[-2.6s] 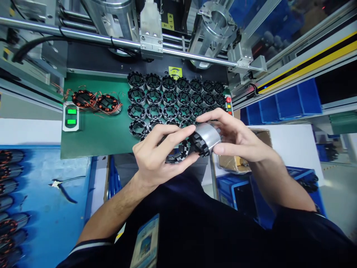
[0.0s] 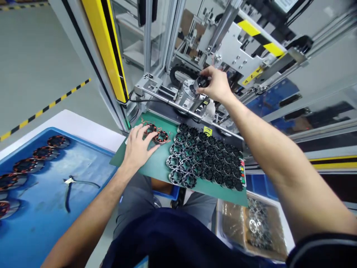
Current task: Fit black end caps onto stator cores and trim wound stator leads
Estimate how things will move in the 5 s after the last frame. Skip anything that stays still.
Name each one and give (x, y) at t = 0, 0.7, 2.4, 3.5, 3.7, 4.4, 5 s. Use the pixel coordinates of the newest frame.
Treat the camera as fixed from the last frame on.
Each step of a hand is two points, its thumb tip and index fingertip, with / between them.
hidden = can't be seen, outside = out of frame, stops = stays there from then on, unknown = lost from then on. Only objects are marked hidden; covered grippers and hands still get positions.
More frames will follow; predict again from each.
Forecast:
steel stator core with black end caps: (203, 82) (199, 83) (195, 88) stops
left hand: (157, 145)/(156, 135) (155, 149)/(152, 141) (145, 149)/(143, 152) (151, 152)/(141, 163) (151, 151)/(142, 162) (153, 153)/(145, 161) (271, 222)/(266, 216)
right hand: (191, 91)/(199, 75) (193, 96)/(195, 82) (182, 69)/(185, 66) (246, 183)/(248, 181) (240, 184)/(242, 181) (214, 260)/(214, 256) outside

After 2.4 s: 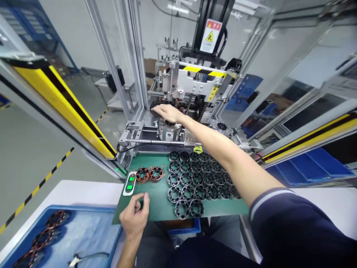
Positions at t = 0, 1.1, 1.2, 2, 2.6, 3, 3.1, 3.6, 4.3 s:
steel stator core: hidden hidden hidden hidden hidden (263, 198) (262, 197) (279, 207) (323, 232)
steel stator core: hidden hidden hidden hidden hidden (255, 197) (254, 196) (272, 210) (318, 244)
left hand: (144, 193)/(143, 197) (151, 193)/(144, 208) (150, 192)/(145, 207) (152, 194)/(147, 205) (295, 221)/(288, 216) (257, 199)/(257, 193) (256, 198)/(256, 193) unknown
right hand: (154, 112)/(157, 108) (253, 187)/(255, 183) (249, 189)/(250, 185) outside outside outside outside outside outside

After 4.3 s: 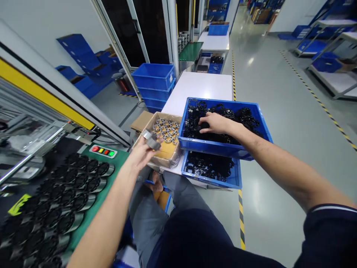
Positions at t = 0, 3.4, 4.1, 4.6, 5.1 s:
steel stator core: (148, 136) hidden (123, 210) (107, 216) (113, 213)
steel stator core: (155, 144) hidden (134, 224) (119, 230) (124, 230)
black plastic end cap: hidden (130, 216) (130, 204) (114, 209) (120, 206)
black plastic end cap: hidden (141, 213) (144, 216) (132, 222) (132, 224)
right hand: (199, 130)/(199, 124) (138, 224)/(125, 212) (131, 230)/(136, 224) (135, 243)/(133, 223) (139, 240)/(126, 220)

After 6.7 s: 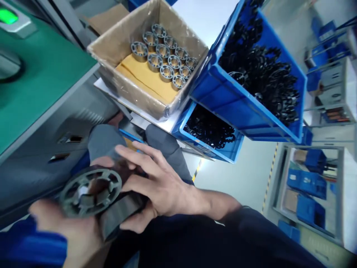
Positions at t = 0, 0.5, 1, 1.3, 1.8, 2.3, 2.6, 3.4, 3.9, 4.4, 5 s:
steel stator core: (117, 174) (147, 169) (142, 170) (130, 172) (106, 184) (47, 213) (42, 226) (71, 173) (34, 192) outside hidden
steel stator core: (120, 214) (153, 192) (148, 193) (140, 195) (116, 212) (58, 253) (68, 237) (84, 210) (88, 215) (48, 242) (31, 238)
black plastic end cap: hidden hidden hidden hidden hidden (43, 211) (58, 215) (64, 171) hidden hidden hidden
black plastic end cap: hidden hidden hidden hidden hidden hidden hidden (91, 206) (79, 211) hidden hidden
black plastic end cap: hidden hidden hidden (216, 132) (93, 207) (50, 218) (72, 213) (81, 166) (53, 184) outside hidden
black plastic end cap: hidden hidden hidden (213, 142) (112, 230) (76, 246) (92, 232) (109, 209) (78, 225) (62, 231) (40, 239)
right hand: (114, 235)/(118, 189) (198, 130)/(194, 125) (201, 133)/(202, 125) (210, 133)/(214, 135) (113, 221)/(106, 183) (101, 218)/(71, 181) (121, 205)/(99, 177) (136, 186)/(139, 173) (130, 189)/(104, 187) unknown

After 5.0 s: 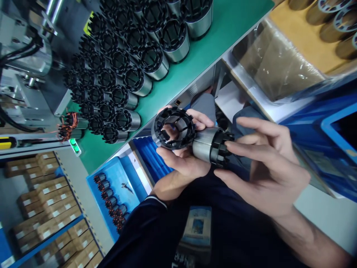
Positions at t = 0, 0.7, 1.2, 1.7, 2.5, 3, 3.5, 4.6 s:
steel stator core: (170, 130) (168, 126) (176, 133) (171, 115) (166, 98) (161, 87) (157, 88) (157, 88)
steel stator core: (205, 144) (201, 140) (209, 144) hidden hidden hidden (139, 105) (139, 105)
black plastic end cap: (175, 128) (170, 126) (182, 131) (173, 112) (164, 92) (157, 79) (153, 85) (153, 85)
black plastic end cap: (222, 148) (218, 141) (225, 144) hidden hidden hidden (135, 103) (135, 103)
left hand: (149, 144)/(187, 121) (141, 150)/(180, 115) (155, 154)/(176, 107) unknown
right hand: (213, 169)/(233, 143) (216, 165)/(229, 127) (214, 164)/(235, 131) (222, 160)/(226, 128) (209, 168)/(200, 155) (244, 176)/(228, 160) unknown

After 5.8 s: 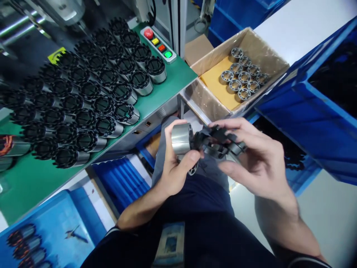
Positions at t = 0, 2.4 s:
steel stator core: (182, 139) (187, 145)
black plastic end cap: (205, 142) (197, 145)
black plastic end cap: (230, 144) (208, 138)
left hand: (196, 152)/(185, 123) (188, 151)/(192, 132)
right hand: (207, 165)/(212, 148) (197, 158)/(196, 137)

